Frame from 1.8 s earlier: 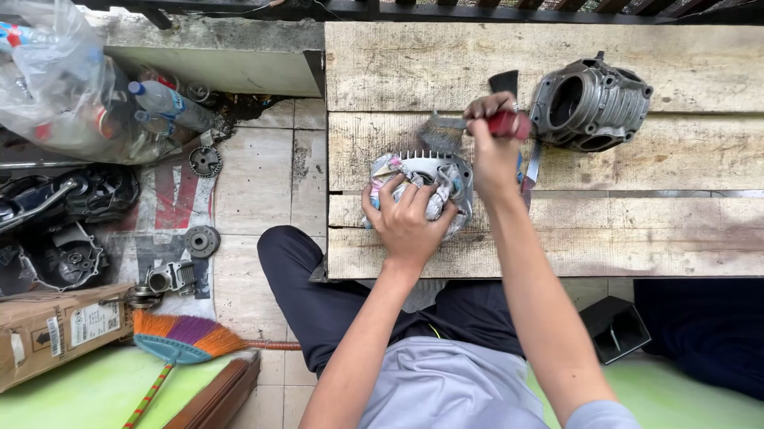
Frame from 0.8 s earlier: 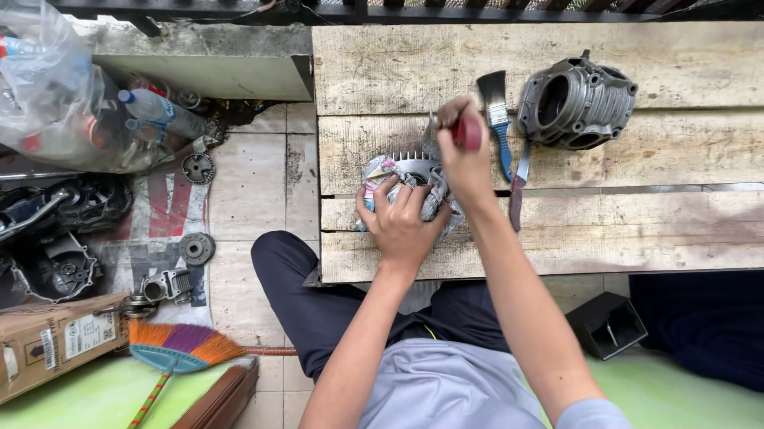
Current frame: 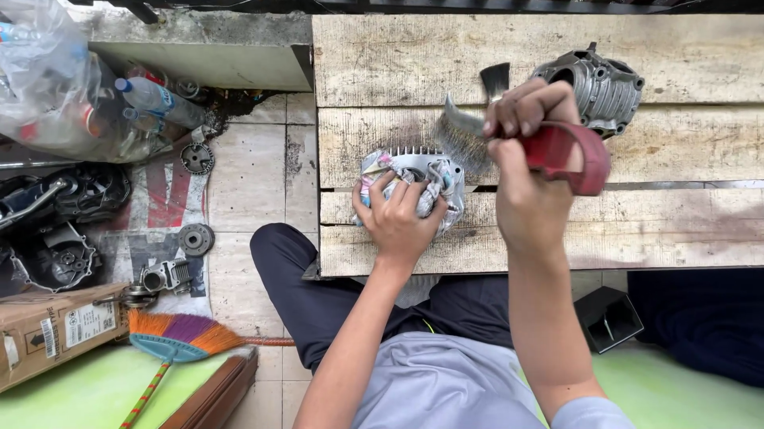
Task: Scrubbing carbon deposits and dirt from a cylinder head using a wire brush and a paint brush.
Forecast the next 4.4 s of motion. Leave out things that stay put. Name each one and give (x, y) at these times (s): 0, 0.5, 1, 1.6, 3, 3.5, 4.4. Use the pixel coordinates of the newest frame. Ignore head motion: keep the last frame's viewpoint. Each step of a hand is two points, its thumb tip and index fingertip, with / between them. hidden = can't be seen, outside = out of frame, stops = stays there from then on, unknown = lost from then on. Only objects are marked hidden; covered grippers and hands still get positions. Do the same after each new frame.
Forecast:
finned cylinder head stuffed with a rag: (413, 187) (411, 190) (412, 189) (414, 189) (413, 205) (421, 217) (420, 217)
red-handled wire brush: (507, 139) (506, 136) (473, 135) hidden (475, 186) (500, 197) (523, 169)
left hand: (440, 191)/(423, 182) (448, 194)/(426, 190) (448, 193)/(427, 189) (446, 193)/(425, 185) (450, 226)/(433, 211) (451, 245)/(438, 231) (452, 247)/(434, 233)
right hand: (491, 145)/(525, 129) (497, 108)/(527, 100) (451, 123)/(464, 117) (636, 185)/(633, 163) (471, 223)/(489, 207) (511, 241)/(521, 226) (516, 200)/(518, 185)

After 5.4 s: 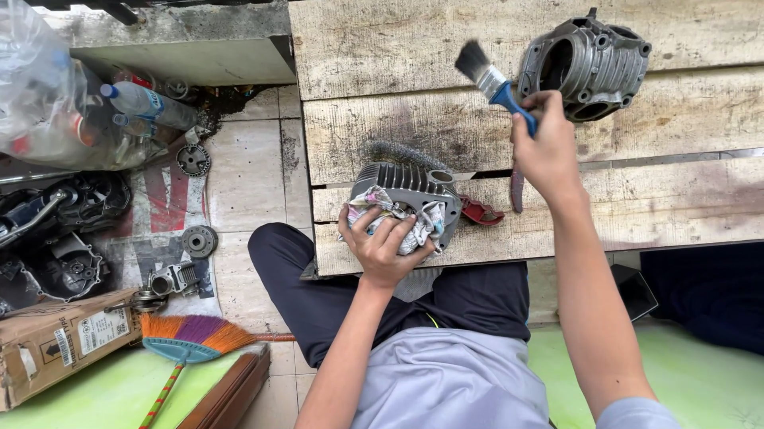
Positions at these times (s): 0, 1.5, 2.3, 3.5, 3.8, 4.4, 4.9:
blue-handled paint brush: (499, 91) (557, 157) (505, 143) (473, 152) (450, 182) (470, 153) (492, 101)
left hand: (429, 231)/(415, 221) (440, 243)/(419, 228) (436, 221)/(414, 210) (428, 214)/(413, 205) (433, 211)/(412, 202) (434, 218)/(415, 210) (435, 220)/(413, 209)
right hand: (515, 119)/(523, 106) (505, 160)/(522, 133) (467, 158)/(465, 137) (479, 163)/(450, 141) (476, 168)/(431, 168) (453, 168)/(442, 155) (463, 104)/(461, 90)

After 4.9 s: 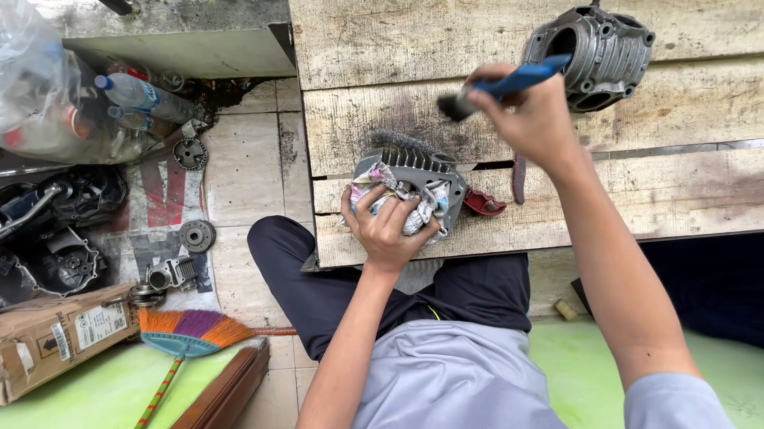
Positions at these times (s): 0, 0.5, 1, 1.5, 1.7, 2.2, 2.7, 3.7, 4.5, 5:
finned cylinder head stuffed with a rag: (407, 193) (407, 206) (407, 206) (408, 207) (408, 207) (407, 207) (407, 204) (405, 214) stops
blue-handled paint brush: (499, 87) (471, 81) stops
maroon-handled knife: (519, 170) (519, 170) (519, 170) (519, 170) (519, 170) (537, 138) (509, 137) (461, 165) (467, 203) (416, 200)
left hand: (438, 209)/(416, 199) (439, 239)/(414, 223) (433, 235)/(420, 223) (431, 235)/(421, 226) (431, 235)/(421, 226) (439, 242)/(398, 203) (439, 241)/(389, 189) (438, 250)/(389, 210) stops
right hand: (469, 91)/(467, 76) (471, 87)/(500, 44) (479, 191)/(484, 180) (476, 199)/(485, 181) (492, 186)/(505, 171) (529, 186)/(543, 175) (537, 206)/(529, 189) (509, 173)/(495, 155) (484, 196)/(493, 187) (489, 186)/(484, 178)

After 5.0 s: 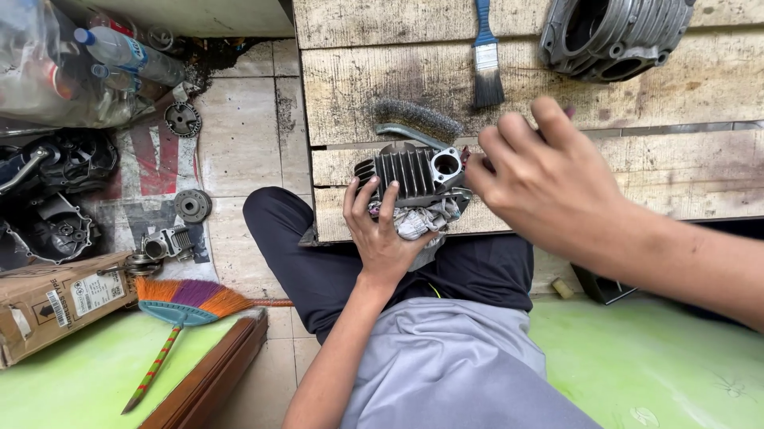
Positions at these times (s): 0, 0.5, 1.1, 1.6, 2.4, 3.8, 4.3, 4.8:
maroon-handled knife: (475, 167) (480, 162) (487, 155) (493, 150) (503, 142) (501, 136) (503, 132) (505, 128)
right hand: (507, 159)/(502, 149) (511, 142)/(469, 135) (483, 135)/(481, 134) (479, 133)/(468, 129) (522, 143)/(502, 130) (499, 159)/(511, 129) (482, 128)/(481, 119) (514, 124)/(493, 111)

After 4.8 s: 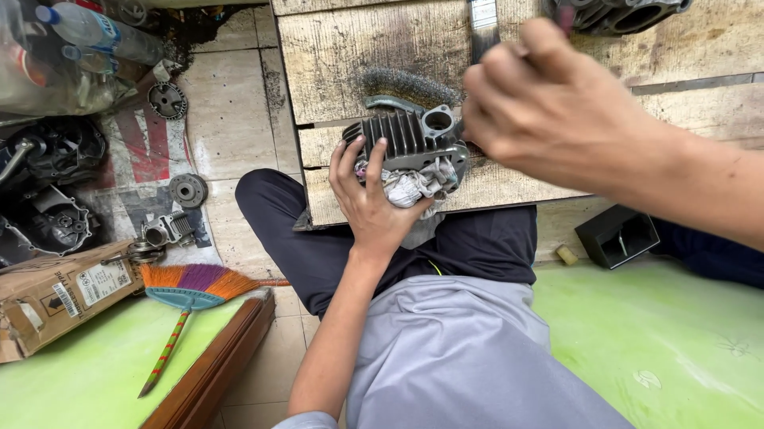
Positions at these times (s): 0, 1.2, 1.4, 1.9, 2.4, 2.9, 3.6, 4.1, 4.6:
finned cylinder head stuffed with a rag: (403, 156) (404, 155) (407, 153) (409, 153) (409, 154) (408, 151) (407, 147) (409, 146) (411, 141)
blue-handled paint brush: (482, 12) (482, 12) (482, 12) (482, 12) (482, 12) (482, 12) (482, 12) outside (512, 74)
maroon-handled knife: (501, 89) (505, 106) (499, 95) (501, 95) (503, 96) (505, 96) (569, 78) stops
left hand: (444, 192)/(383, 143) (445, 190)/(385, 139) (445, 189)/(385, 137) (449, 188)/(391, 136) (442, 189)/(391, 137) (447, 186)/(387, 136) (448, 184)/(388, 129) (446, 183)/(391, 128) (447, 178)/(398, 121)
right hand: (512, 84)/(488, 71) (490, 111)/(518, 84) (492, 101)/(515, 69) (503, 86)/(490, 81) (475, 77)/(460, 76) (483, 109)/(514, 69) (505, 1)/outside outside (488, 85)/(487, 73)

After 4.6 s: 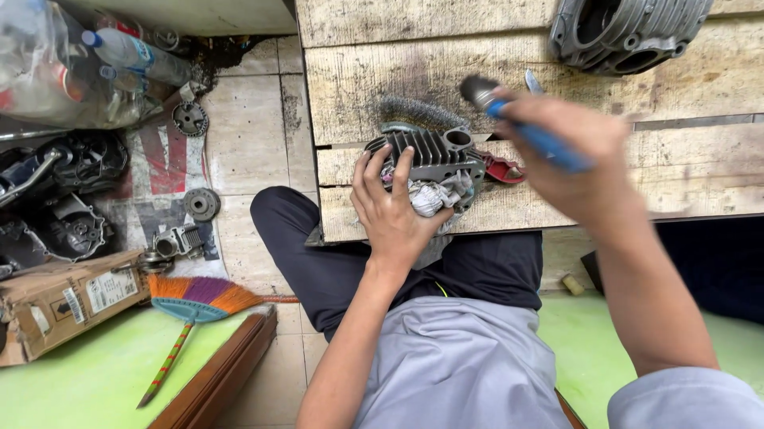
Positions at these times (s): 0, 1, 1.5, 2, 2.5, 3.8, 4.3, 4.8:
finned cylinder head stuffed with a rag: (424, 170) (425, 174) (424, 173) (426, 171) (425, 169) (420, 153) (403, 149) (406, 147)
blue-handled paint brush: (519, 122) (533, 133) (529, 166) (516, 157) (508, 117) (492, 45) stops
left hand: (456, 207)/(413, 152) (463, 207)/(408, 154) (465, 206)/(407, 155) (466, 204)/(410, 152) (459, 206)/(413, 148) (433, 159)/(389, 99) (403, 158)/(352, 129) (407, 153)/(358, 121)
right hand: (498, 125)/(497, 115) (496, 131)/(503, 116) (508, 164)/(519, 156) (490, 158)/(496, 138) (487, 102)/(495, 100) (486, 161)/(502, 139) outside unknown

